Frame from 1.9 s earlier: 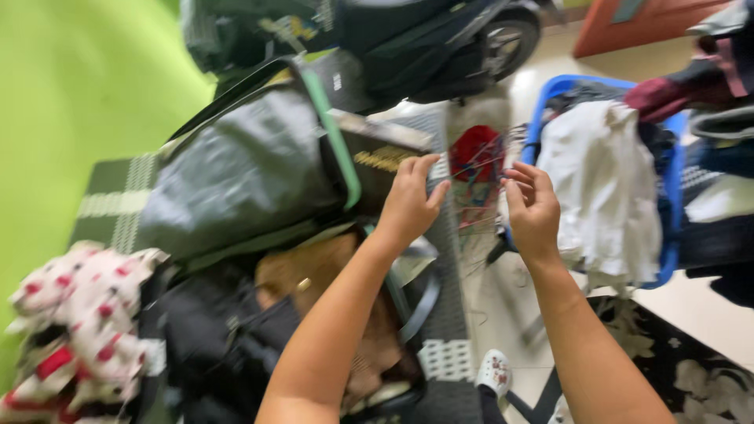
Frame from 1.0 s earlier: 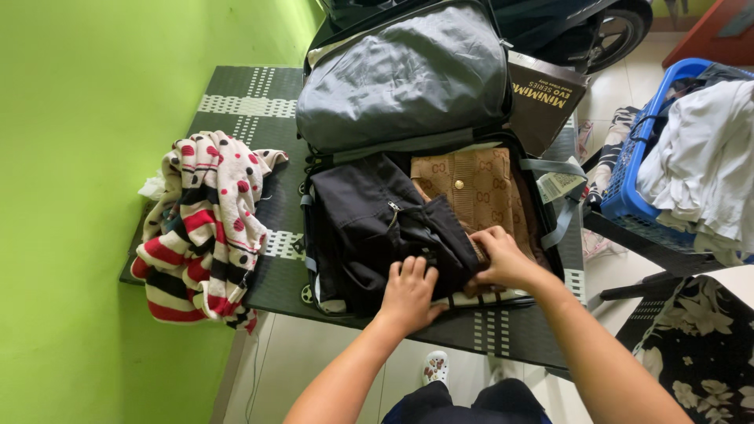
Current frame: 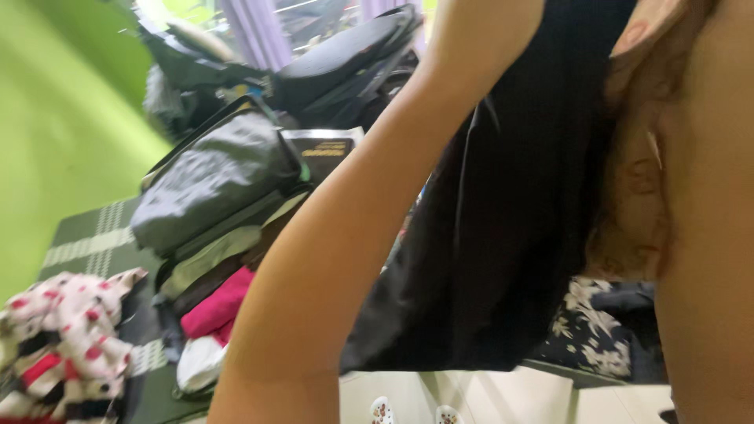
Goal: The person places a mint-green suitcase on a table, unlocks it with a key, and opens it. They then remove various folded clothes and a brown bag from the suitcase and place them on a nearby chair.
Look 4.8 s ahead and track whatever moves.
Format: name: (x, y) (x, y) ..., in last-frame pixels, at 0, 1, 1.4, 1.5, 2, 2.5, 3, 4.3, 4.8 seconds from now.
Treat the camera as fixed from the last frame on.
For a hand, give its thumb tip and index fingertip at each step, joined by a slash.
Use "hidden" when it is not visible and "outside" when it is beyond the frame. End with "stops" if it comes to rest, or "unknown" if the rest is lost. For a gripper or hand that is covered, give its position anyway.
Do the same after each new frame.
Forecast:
black jacket and tan cardigan bundle: (542, 218) (527, 222) (470, 190) (484, 186) (501, 32) (462, 30) (502, 33) (510, 184) (527, 181)
left hand: outside/(518, 18) (574, 161)/(553, 148) (517, 111)/(511, 100) (535, 122)/(535, 109) (474, 70)/(469, 38) (474, 3)/outside (500, 55)/(494, 50) (481, 192)/(479, 190) (454, 170)/(454, 163)
right hand: (640, 18)/(622, 16) (589, 107)/(575, 110) (468, 231)/(516, 172) (446, 228)/(490, 180) (440, 100)/(484, 80) (458, 129)/(477, 112) (485, 136)/(494, 131) (523, 155)/(535, 140) (470, 141)/(476, 127)

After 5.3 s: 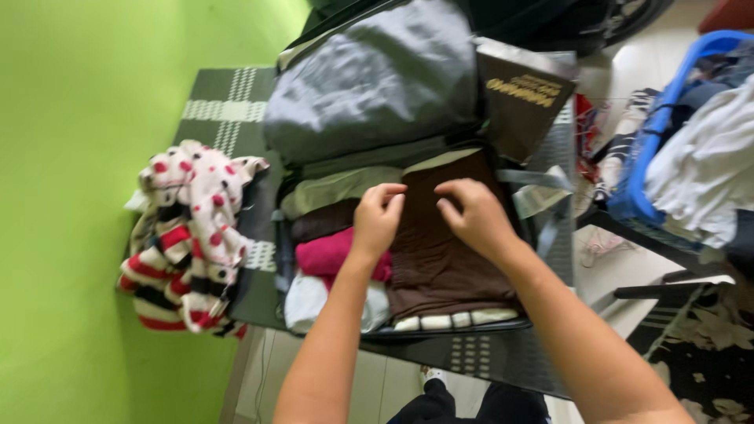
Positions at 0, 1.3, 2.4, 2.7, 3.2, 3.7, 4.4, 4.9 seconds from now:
brown shorts: (448, 253) (457, 226) (406, 159) (214, 85) (177, 195) stops
magenta knit garment: (330, 256) (321, 254) (216, 273) (103, 287) (152, 297) (209, 280) (210, 281) (213, 286)
dusty pink garment: hidden hidden (381, 242) (381, 242) (381, 242) (369, 254) (360, 219) (220, 146)
left hand: (400, 196)/(401, 188) (369, 259)/(377, 239) (81, 256)/(97, 249) outside (151, 235)/(157, 232) (261, 236)/(264, 233) (243, 249)/(249, 246) (252, 257)/(258, 255)
right hand: (443, 205)/(443, 188) (514, 200)/(515, 189) (380, 184)/(379, 168) (163, 166)/(153, 128) (291, 234)/(298, 223) (358, 277)/(361, 247) (317, 222)/(324, 216) (280, 222)/(277, 198)

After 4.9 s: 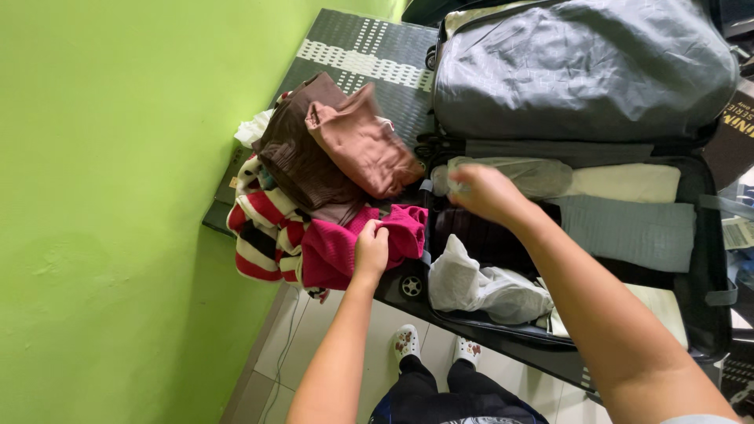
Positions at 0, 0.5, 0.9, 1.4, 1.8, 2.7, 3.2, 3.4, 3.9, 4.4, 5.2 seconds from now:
magenta knit garment: (342, 247) (342, 253) (344, 251) (417, 250) (459, 247) (429, 254) (450, 250) (440, 249) (480, 257) (452, 245) (460, 245)
dark velvet garment: (477, 236) (486, 233) (442, 131) (393, 156) stops
light blue ribbed garment: (624, 232) (624, 232) (624, 232) (624, 232) (674, 238) (579, 238) (617, 245) (615, 254) (693, 227) (610, 215) (585, 146)
white printed shirt: (624, 183) (624, 183) (624, 183) (624, 183) (624, 183) (624, 183) (624, 183) (624, 183) (624, 183) (624, 183) (700, 164)
left hand: (385, 228)/(388, 226) (392, 227)/(394, 225) (396, 225)/(399, 223) (499, 203)/(503, 205) (558, 221)/(552, 216) (512, 229)/(506, 207) (554, 250)/(555, 243) (552, 246)/(535, 246) (538, 185)/(529, 183) (528, 179)/(517, 146) (506, 138)/(509, 143)
right hand: (452, 200)/(451, 172) (489, 233)/(496, 217) (470, 104)/(469, 97) (599, 221)/(601, 215) (670, 270)/(730, 263) (663, 267)/(674, 254) (596, 257)/(599, 241) (607, 289)/(608, 276) (678, 282)/(700, 280) (648, 261)/(650, 258) (675, 197)/(676, 191)

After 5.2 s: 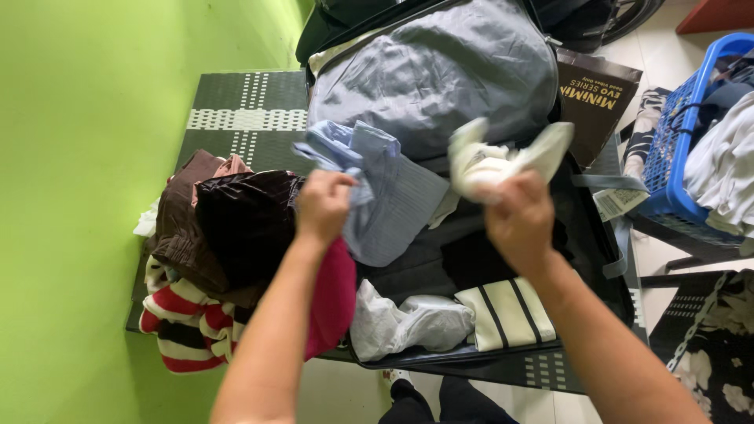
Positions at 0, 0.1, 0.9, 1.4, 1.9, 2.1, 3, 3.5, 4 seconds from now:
magenta knit garment: (332, 294) (334, 289) (329, 276) (329, 276) (329, 273) (338, 288) (313, 263) (314, 265) (374, 296)
light blue ribbed garment: (375, 188) (371, 171) (394, 172) (378, 171) (389, 169) (374, 144) (362, 166) (356, 164) (407, 123)
white printed shirt: (501, 159) (471, 184) (476, 226) (458, 227) (448, 220) (419, 213) (411, 236) (412, 237) (438, 245)
plain black garment: (477, 259) (477, 259) (477, 259) (542, 233) (524, 195) (548, 148) (487, 236) (521, 175) (484, 210)
left hand: (340, 182)/(349, 183) (386, 186)/(397, 200) (412, 219)/(408, 206) (418, 220)/(402, 197) (424, 221)/(418, 214) (385, 183)/(378, 189) (380, 220)/(372, 204) (377, 208)/(370, 203) (415, 162)/(416, 156)
right hand: (489, 195)/(484, 192) (461, 231)/(451, 230) (442, 251)/(455, 217) (534, 236)/(549, 225) (547, 176)/(553, 166) (610, 170)/(615, 166) (476, 205)/(494, 181) (568, 143)/(562, 136) (475, 156)/(467, 152)

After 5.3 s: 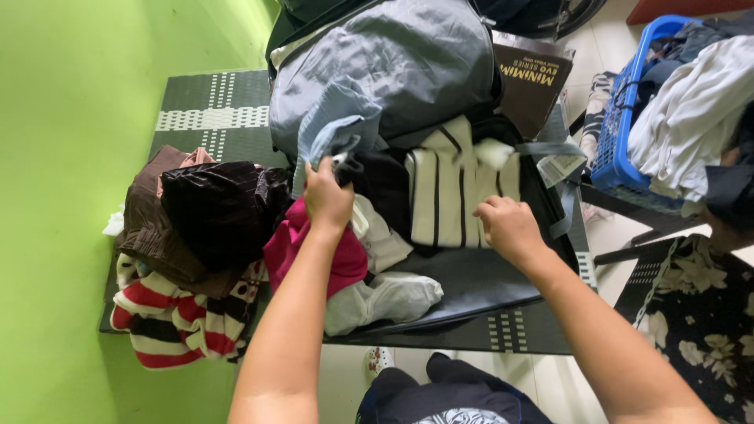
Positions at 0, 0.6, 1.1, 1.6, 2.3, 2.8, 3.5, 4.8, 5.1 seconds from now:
magenta knit garment: (312, 253) (295, 261) (344, 340) outside outside outside outside hidden hidden
light blue ribbed garment: (338, 127) (338, 138) hidden hidden hidden hidden hidden outside outside
white printed shirt: (379, 239) (373, 247) (387, 226) (703, 296) outside outside outside (672, 49) (694, 55)
plain black garment: (383, 188) (375, 197) (406, 171) outside outside outside outside (696, 69) (706, 84)
cream sweater with black stripes: (457, 188) (454, 206) (623, 242) hidden outside outside outside (744, 99) outside
left hand: (350, 179)/(329, 157) (348, 209)/(332, 191) (363, 158)/(338, 132) unknown
right hand: (481, 216)/(476, 212) (457, 160)/(458, 162) (699, 117)/(686, 100) unknown

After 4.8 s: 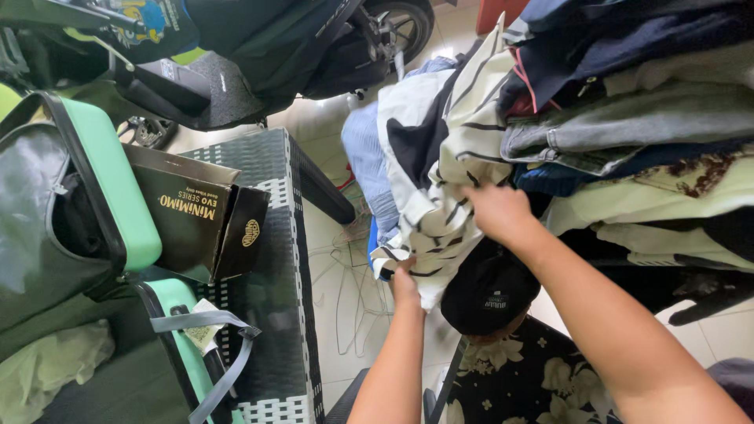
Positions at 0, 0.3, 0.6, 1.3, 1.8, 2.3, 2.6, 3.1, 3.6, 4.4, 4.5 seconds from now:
light blue ribbed garment: (368, 159) (389, 176) (389, 176) (439, 71) (447, 94) (411, 127) (411, 127) (411, 127) hidden hidden hidden
white printed shirt: (406, 112) (431, 117) (431, 117) (431, 117) (431, 117) (431, 117) (431, 117) (431, 117) hidden hidden hidden
plain black garment: (418, 141) (430, 159) (430, 159) (430, 159) (430, 159) (430, 159) (430, 159) (430, 159) hidden hidden hidden
cream sweater with black stripes: (454, 183) (462, 194) (476, 182) (480, 176) (488, 178) (476, 178) (457, 187) (426, 276) (426, 276) hidden hidden
left hand: (414, 261)/(419, 253) (423, 268)/(421, 266) (391, 258)/(396, 259) (442, 131)/(434, 115) (489, 156)/(468, 125) (434, 190)/(428, 171) (396, 242)/(391, 225) (245, 381)/(220, 349) outside outside outside
right hand: (481, 206)/(464, 187) (435, 172)/(441, 125) (446, 205)/(455, 161) (442, 216)/(455, 177) (443, 220)/(456, 189) (440, 225)/(447, 191) (418, 273)/(419, 236) (283, 344)/(274, 298) outside outside (8, 186)/outside

